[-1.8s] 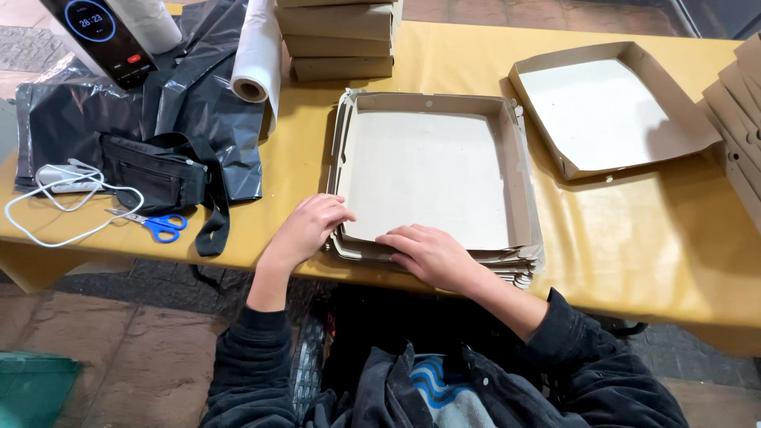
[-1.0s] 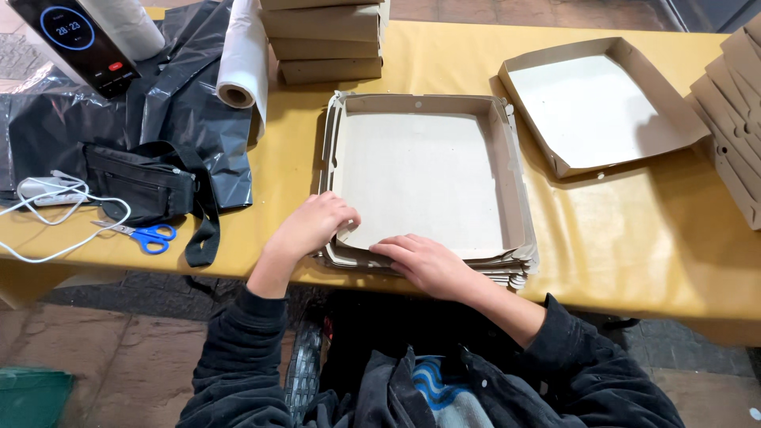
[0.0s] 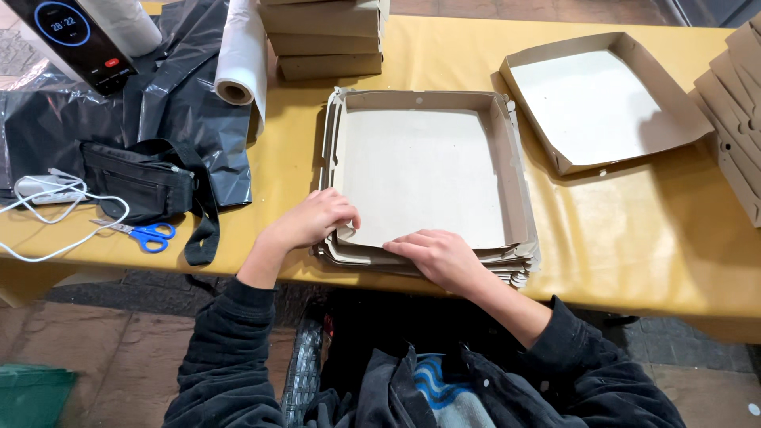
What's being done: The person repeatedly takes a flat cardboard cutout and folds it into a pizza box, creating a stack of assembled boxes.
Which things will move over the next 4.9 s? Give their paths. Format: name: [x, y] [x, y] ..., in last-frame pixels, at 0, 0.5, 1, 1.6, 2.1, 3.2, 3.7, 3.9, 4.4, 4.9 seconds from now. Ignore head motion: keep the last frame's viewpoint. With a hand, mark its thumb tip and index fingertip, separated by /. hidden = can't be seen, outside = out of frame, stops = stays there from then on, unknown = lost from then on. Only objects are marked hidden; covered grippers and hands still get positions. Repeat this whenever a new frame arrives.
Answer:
brown cardboard box tray with white interior: [426, 172] [425, 173] [425, 173] [428, 171] [426, 173] [418, 177] [424, 171] [426, 182] [405, 191] [423, 187]
left hand: [349, 224]/[351, 227] [331, 223]/[339, 228] [343, 221]/[345, 229] [333, 217]/[341, 219] [349, 218]/[353, 223] [388, 261]/[382, 250] [381, 237]/[377, 233] [365, 239]/[364, 234] [303, 205]/[308, 203] [349, 227]/[352, 220]
right hand: [407, 250]/[389, 247] [410, 243]/[393, 240] [415, 245]/[398, 241] [418, 235]/[401, 232] [411, 241]/[399, 236] [465, 229]/[458, 221] [534, 192]/[514, 185] [529, 194]/[522, 186] [490, 241]/[490, 229] [443, 260]/[448, 256]

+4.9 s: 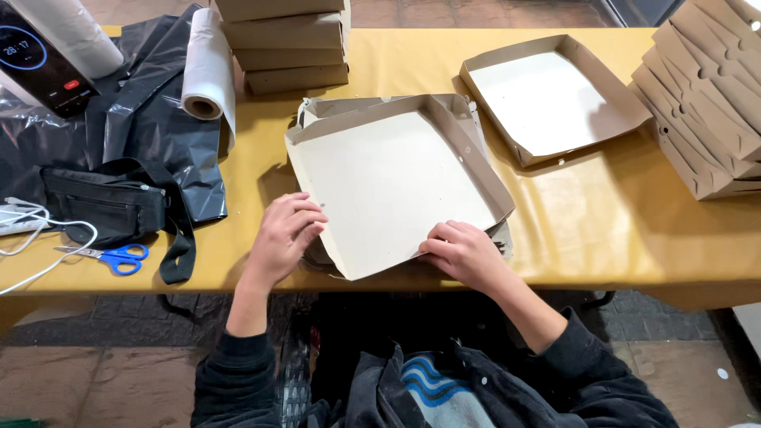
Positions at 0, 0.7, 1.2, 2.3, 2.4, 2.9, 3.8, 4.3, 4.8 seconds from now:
brown cardboard box tray with white interior: [395, 184] [390, 176] [390, 174] [389, 173] [389, 173] [389, 175] [411, 187] [406, 176] [396, 177]
left hand: [326, 229]/[328, 222] [345, 244]/[341, 241] [427, 251]/[432, 232] [473, 228]/[475, 223] [474, 227]/[475, 223] [477, 238]/[469, 235] [415, 274]/[409, 268] [334, 238]/[332, 234] [317, 216]/[322, 215]
right hand: [420, 254]/[424, 250] [454, 233]/[453, 227] [485, 223]/[479, 216] [482, 225]/[482, 209] [482, 224]/[482, 209] [504, 214]/[484, 209] [484, 240]/[480, 236] [476, 233]/[471, 227] [489, 236]/[486, 231]

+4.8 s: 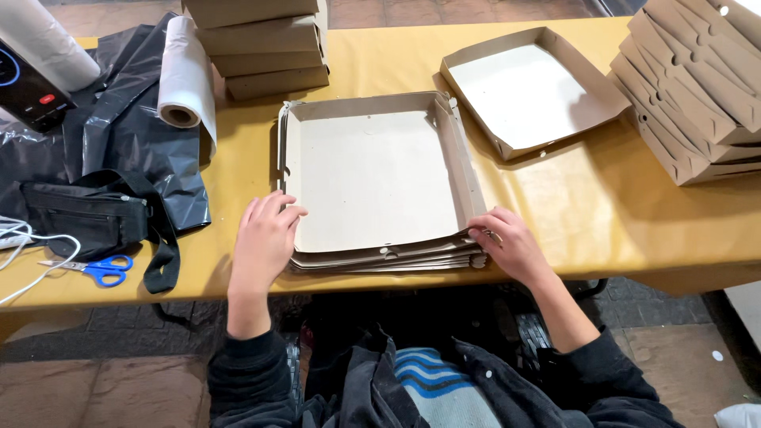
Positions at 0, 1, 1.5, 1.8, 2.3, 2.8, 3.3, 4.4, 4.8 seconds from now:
left hand: [299, 218]/[304, 217] [458, 225]/[461, 218] [458, 223]/[458, 219] [434, 228]/[433, 222] [358, 242]/[352, 226] [341, 242]/[330, 217] [344, 240]/[331, 213] [352, 240]/[342, 216] [381, 241]/[375, 220]
right hand: [471, 231]/[468, 226] [470, 234]/[469, 222] [472, 231]/[474, 223] [479, 222]/[480, 232] [455, 229]/[470, 234] [459, 242]/[447, 222] [460, 242]/[448, 221] [495, 167]/[503, 148] [503, 148]/[512, 148]

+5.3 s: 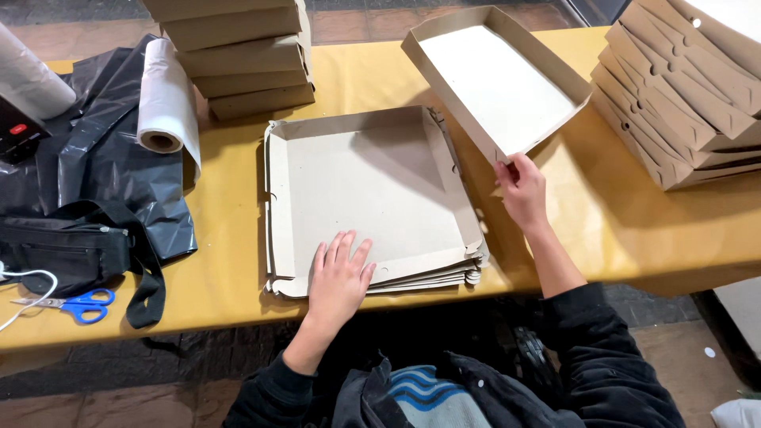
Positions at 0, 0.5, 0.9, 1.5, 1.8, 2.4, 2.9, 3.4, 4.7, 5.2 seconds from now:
brown cardboard box tray with white interior: [365, 195] [343, 230] hidden hidden hidden hidden hidden hidden hidden hidden
brown cardboard box tray with white interior: [493, 86] [386, 137] [363, 190] [364, 197] [365, 196] [359, 205] [359, 208] [362, 205] [355, 202] [366, 196]
left hand: [374, 265]/[368, 243] [374, 266]/[372, 249] [409, 277]/[408, 277] [456, 246]/[458, 238] [454, 240]/[455, 230] [331, 246]/[336, 238] [283, 264]/[294, 264] [293, 259]/[302, 267] [301, 192]/[297, 189] [299, 143]/[297, 134]
right hand: [496, 164]/[499, 170] [458, 222]/[459, 222] [459, 248]/[459, 243] [464, 253]/[461, 240] [465, 246]/[465, 238] [425, 235]/[424, 231] [325, 297]/[315, 280] [313, 304]/[306, 292] [399, 245]/[397, 239] [401, 249]/[391, 239]

